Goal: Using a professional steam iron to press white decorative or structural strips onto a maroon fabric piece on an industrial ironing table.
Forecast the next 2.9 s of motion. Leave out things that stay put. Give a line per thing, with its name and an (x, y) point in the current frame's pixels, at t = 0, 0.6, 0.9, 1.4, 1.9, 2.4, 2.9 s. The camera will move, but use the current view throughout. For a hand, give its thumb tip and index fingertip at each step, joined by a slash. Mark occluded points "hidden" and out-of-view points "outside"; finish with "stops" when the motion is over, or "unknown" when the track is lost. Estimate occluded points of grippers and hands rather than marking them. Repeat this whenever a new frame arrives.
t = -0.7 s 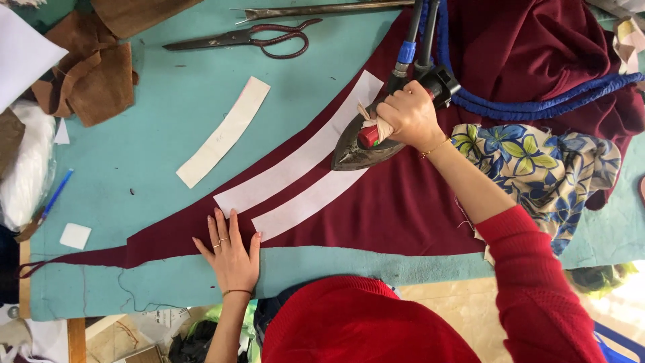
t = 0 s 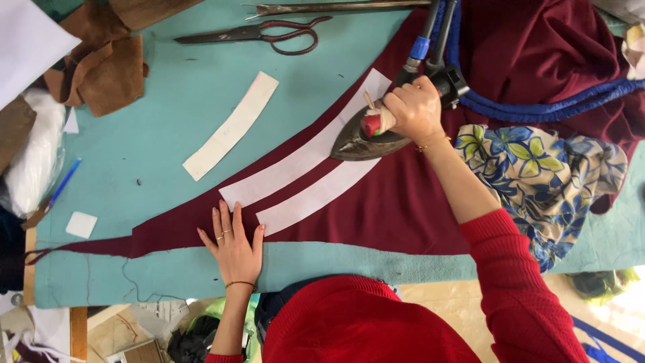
steam iron: (383, 125) (405, 114) (377, 127) (381, 142) (374, 145) (316, 117) (250, 166)
small white square piece: (82, 225) (82, 225) (82, 225) (82, 225) (82, 225) (79, 215) (27, 249)
left hand: (263, 224)/(237, 204) (261, 223)/(237, 201) (259, 226)/(225, 212) (282, 257)/(254, 251) (239, 251)/(232, 246) (82, 222)/(61, 219) (14, 258)/(19, 254)
right hand: (379, 100)/(393, 107) (378, 78)/(384, 89) (373, 98)/(375, 90) (371, 76)/(382, 88) (362, 72)/(379, 90) (352, 107)/(343, 61) (112, 265)/(91, 250)

